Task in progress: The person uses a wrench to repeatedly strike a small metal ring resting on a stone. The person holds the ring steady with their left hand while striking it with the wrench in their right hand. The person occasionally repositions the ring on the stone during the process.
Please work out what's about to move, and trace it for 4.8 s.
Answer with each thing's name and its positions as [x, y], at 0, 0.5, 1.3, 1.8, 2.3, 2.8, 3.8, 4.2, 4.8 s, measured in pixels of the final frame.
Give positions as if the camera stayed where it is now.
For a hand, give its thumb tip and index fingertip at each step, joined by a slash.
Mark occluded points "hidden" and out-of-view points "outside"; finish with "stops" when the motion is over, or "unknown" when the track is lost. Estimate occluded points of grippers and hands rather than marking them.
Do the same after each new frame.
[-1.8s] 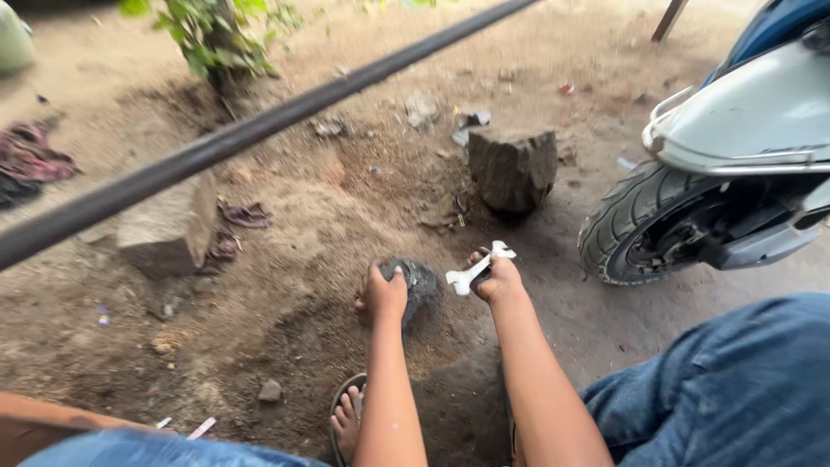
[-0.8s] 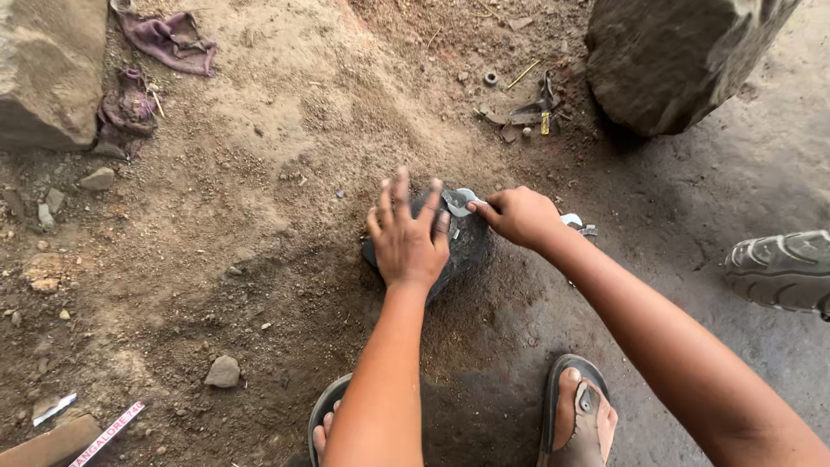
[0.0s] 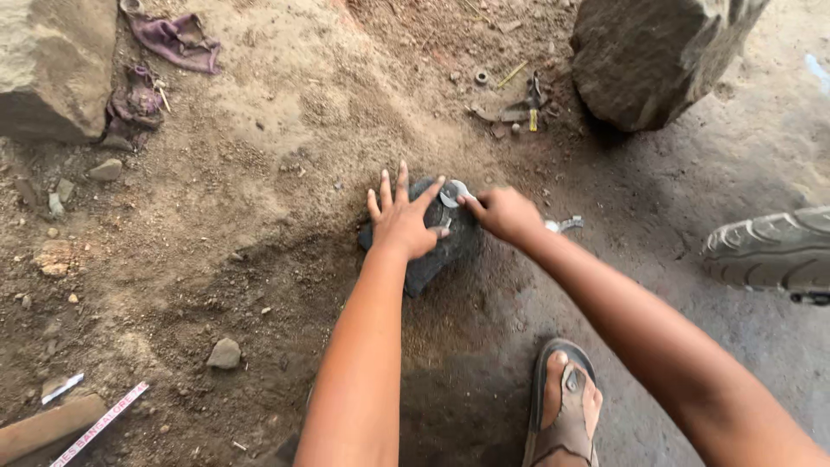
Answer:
silver open-ended wrench: [499, 211] [503, 167] [499, 169] [493, 202] [506, 166] [508, 209] [498, 186] [492, 186] [498, 176]
small thin metal ring: [432, 217] [427, 214] [425, 208] [423, 203] [421, 210] [421, 215] [429, 205] [427, 213] [425, 211]
left hand: [445, 235]/[441, 178] [442, 238]/[435, 180] [443, 233]/[402, 161] [441, 226]/[396, 157] [439, 233]/[397, 163] [437, 242]/[395, 171] [443, 232]/[404, 163] [442, 239]/[401, 169] [440, 239]/[401, 170]
right hand: [462, 198]/[475, 206] [481, 155]/[497, 177] [471, 170]/[471, 174] [461, 204]/[473, 206] [487, 171]/[479, 175] [483, 203]/[488, 202] [453, 212]/[472, 209] [457, 195]/[477, 196] [460, 182]/[476, 182]

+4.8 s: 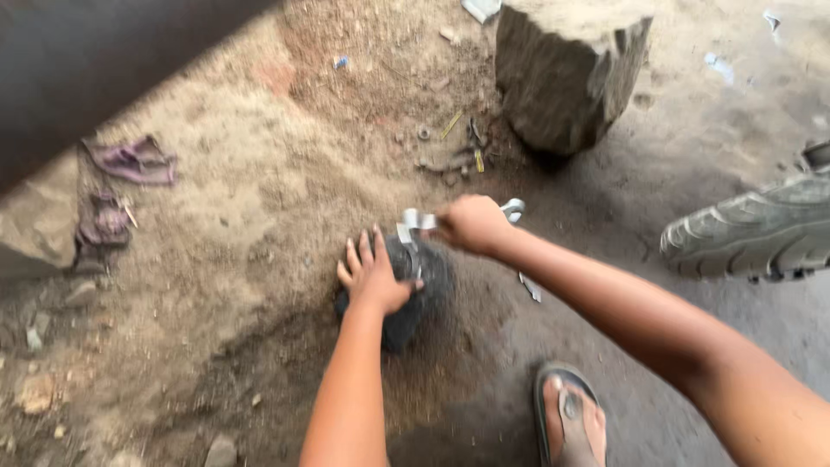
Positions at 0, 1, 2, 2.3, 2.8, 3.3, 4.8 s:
silver open-ended wrench: [464, 217] [472, 247] [459, 250] [457, 250] [453, 251] [455, 258] [460, 252]
small thin metal ring: [402, 262] [396, 261] [392, 264] [389, 262] [385, 263] [389, 261] [392, 261]
left hand: [422, 286]/[372, 227] [417, 283]/[367, 225] [411, 283]/[388, 227] [409, 280]/[384, 228] [405, 279]/[379, 228] [409, 275]/[383, 223] [402, 286]/[394, 225]
right hand: [429, 229]/[445, 225] [433, 251]/[447, 250] [424, 250]/[446, 257] [421, 252]/[441, 255] stops

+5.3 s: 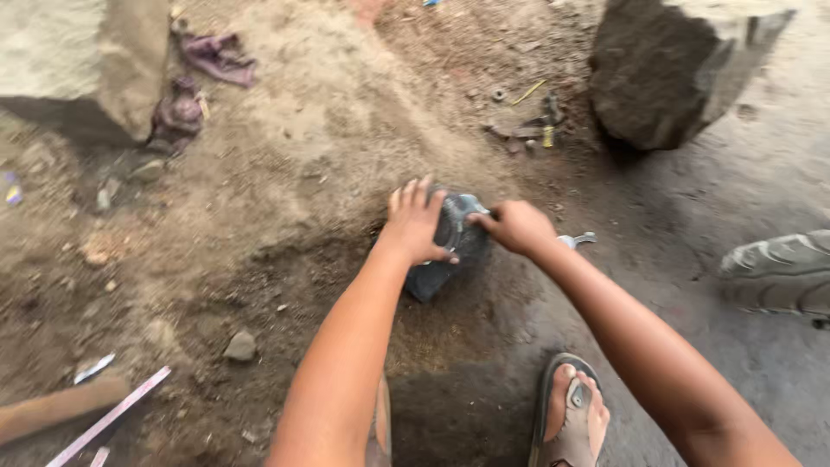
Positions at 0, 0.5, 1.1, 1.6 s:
silver open-ended wrench: [515, 226] [520, 248] [526, 208] [512, 226]
right hand: [470, 222]/[489, 226] [475, 248]/[495, 252] [505, 197]/[507, 207] [484, 221]/[491, 226]

